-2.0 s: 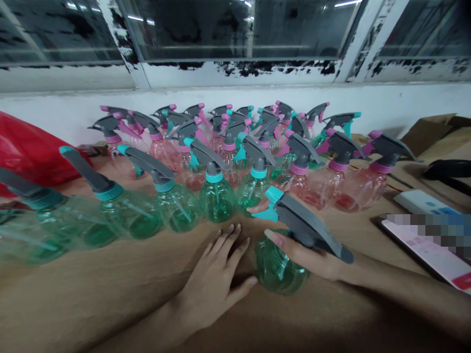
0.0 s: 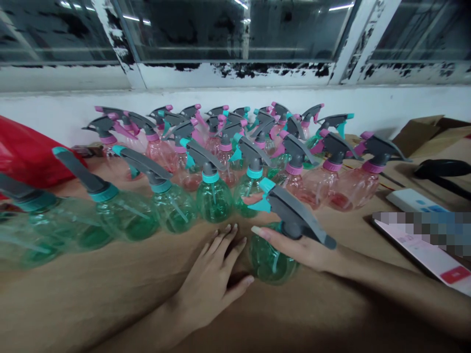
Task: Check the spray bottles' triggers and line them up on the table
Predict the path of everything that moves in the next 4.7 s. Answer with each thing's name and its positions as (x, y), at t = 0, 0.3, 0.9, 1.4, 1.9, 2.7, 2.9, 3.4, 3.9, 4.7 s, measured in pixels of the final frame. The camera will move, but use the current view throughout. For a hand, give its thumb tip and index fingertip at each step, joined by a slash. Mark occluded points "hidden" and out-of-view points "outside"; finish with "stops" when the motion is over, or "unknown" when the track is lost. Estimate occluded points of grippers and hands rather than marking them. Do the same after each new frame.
green spray bottle with grey and teal trigger: (276, 247) (275, 247) (276, 247) (279, 249) (278, 247) (278, 248) (277, 248) (279, 247) (258, 261) outside
left hand: (250, 278)/(246, 241) (250, 278)/(246, 240) (250, 277)/(246, 241) (249, 278)/(246, 240) (249, 277)/(246, 241) (250, 278)/(246, 241) (250, 277)/(246, 240) (249, 278)/(246, 241) (254, 296)/(240, 241) outside
right hand: (256, 233)/(246, 202) (256, 232)/(249, 202) (257, 233)/(251, 202) (260, 226)/(260, 220) (260, 231)/(253, 203) (258, 227)/(246, 199) (259, 227)/(247, 200) (259, 232)/(253, 205) (231, 248)/(224, 214) unknown

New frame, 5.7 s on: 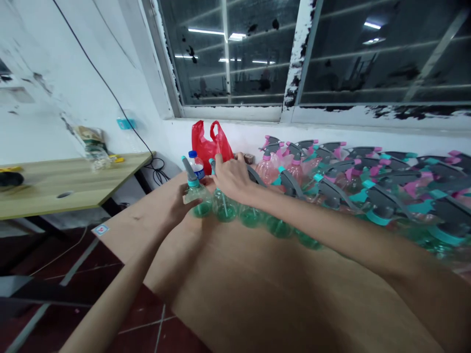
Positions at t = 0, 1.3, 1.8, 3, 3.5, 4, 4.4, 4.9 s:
green spray bottle with grey and teal trigger: (224, 202) (320, 294) (419, 319) (470, 331) (461, 325) (462, 324) (464, 328) (465, 328)
left hand: (200, 197)/(195, 187) (356, 350)/(333, 278) outside/(443, 297) outside/(406, 285) (416, 344)/(406, 290) (414, 343)/(402, 293) (418, 345)/(405, 294) (415, 345)/(401, 293)
right hand: (215, 173)/(218, 163) (390, 346)/(360, 250) outside/(469, 274) outside outside outside outside outside

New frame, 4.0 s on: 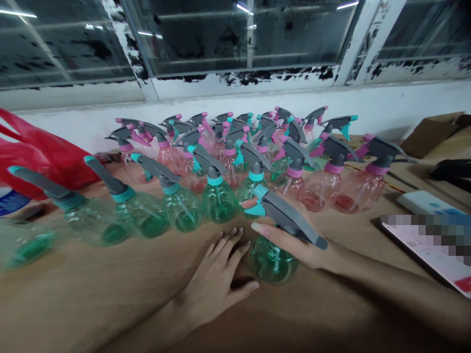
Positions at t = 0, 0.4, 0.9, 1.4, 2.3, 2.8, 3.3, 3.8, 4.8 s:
right hand: (257, 229)/(260, 219) (256, 230)/(251, 213) (256, 232)/(247, 209) (256, 230)/(249, 209) (258, 224)/(252, 207) (259, 225)/(254, 206) (259, 226)/(254, 206) (260, 221)/(259, 215) (260, 223)/(255, 206)

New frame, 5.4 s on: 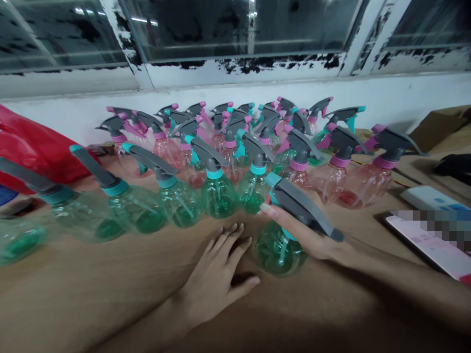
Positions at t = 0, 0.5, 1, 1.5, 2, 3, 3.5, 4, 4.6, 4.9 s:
green spray bottle with grey and teal trigger: (283, 242) (280, 240) (280, 240) (280, 240) (280, 240) (276, 249) (166, 313) outside (23, 256) (31, 245)
left hand: (257, 279)/(252, 240) (256, 279)/(252, 240) (256, 279)/(252, 240) (256, 278)/(252, 240) (256, 279)/(252, 240) (254, 276)/(248, 234) (190, 332)/(164, 268) unknown
right hand: (263, 212)/(268, 213) (263, 217)/(257, 198) (263, 219)/(257, 197) (262, 216)/(257, 196) (263, 215)/(257, 197) (263, 217)/(257, 199) (92, 318)/(121, 253) outside outside outside/(48, 165)

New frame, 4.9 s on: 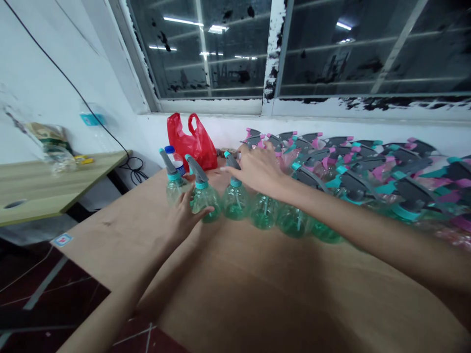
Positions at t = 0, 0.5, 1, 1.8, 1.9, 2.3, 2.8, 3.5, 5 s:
green spray bottle with grey and teal trigger: (205, 200) (207, 197) (207, 189) stops
green spray bottle with grey and teal trigger: (235, 198) (236, 198) (236, 217) (355, 285) (386, 298) (422, 294) (440, 291) (438, 294) (449, 294)
left hand: (211, 206)/(198, 186) (212, 202)/(199, 180) (224, 224)/(214, 204) (399, 329)/(363, 263) (446, 351)/(390, 270) outside/(428, 263) (371, 295)/(377, 261) (370, 295)/(371, 265) (370, 294)/(369, 265)
right hand: (226, 167)/(241, 156) (231, 167)/(237, 163) (225, 184)/(231, 182) (399, 300)/(377, 234) (433, 290)/(406, 239) outside/(448, 237) (469, 251)/(458, 237) (459, 258)/(438, 240) outside/(453, 246)

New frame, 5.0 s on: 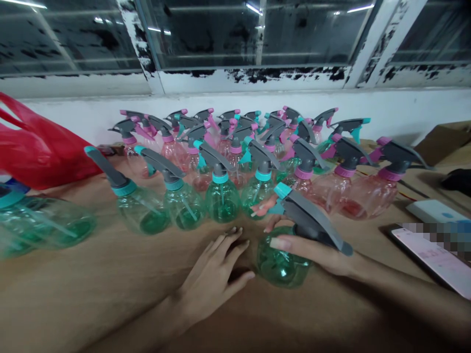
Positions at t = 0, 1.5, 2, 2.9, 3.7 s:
right hand: (272, 245)/(262, 217) (266, 235)/(255, 212) (265, 234)/(259, 215) (268, 226)/(258, 209) (268, 225)/(258, 209)

